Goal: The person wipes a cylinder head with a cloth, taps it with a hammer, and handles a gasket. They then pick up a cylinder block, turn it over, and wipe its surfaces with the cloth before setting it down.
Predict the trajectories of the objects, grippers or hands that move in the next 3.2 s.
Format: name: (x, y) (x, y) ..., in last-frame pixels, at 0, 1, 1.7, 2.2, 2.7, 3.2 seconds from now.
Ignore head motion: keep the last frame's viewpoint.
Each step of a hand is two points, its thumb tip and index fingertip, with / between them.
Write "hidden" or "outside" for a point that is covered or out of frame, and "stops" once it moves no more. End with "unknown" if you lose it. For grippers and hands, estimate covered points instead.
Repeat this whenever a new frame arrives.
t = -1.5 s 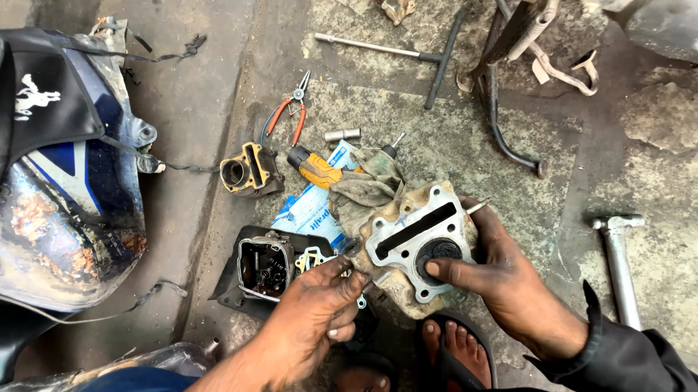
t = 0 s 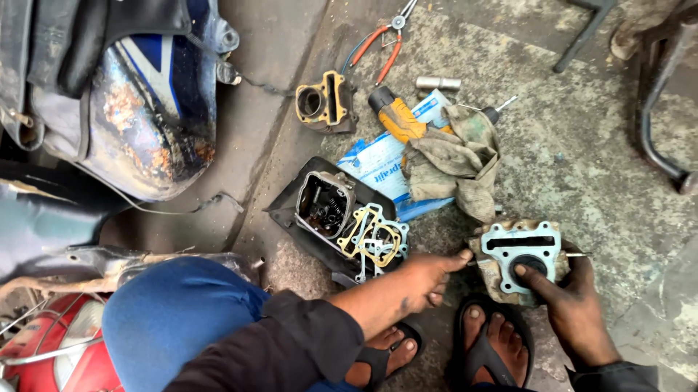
metal cylinder head with pale gasket: (520, 259) (483, 292) (483, 292) (483, 292) (483, 292) hidden
dirty beige cloth rag: (456, 163) (456, 163) (475, 167) (583, 259) (512, 239) (542, 277)
left hand: (467, 254)/(456, 269) (319, 188)/(302, 187) (502, 168)/(502, 159) (569, 259)/(567, 220) (477, 202)/(498, 220) (505, 231)/(533, 251)
right hand: (524, 268)/(552, 241) (583, 266)/(638, 246) (631, 245)/(664, 200) (621, 305)/(602, 279) (557, 322)/(555, 306) (529, 314)/(544, 284)

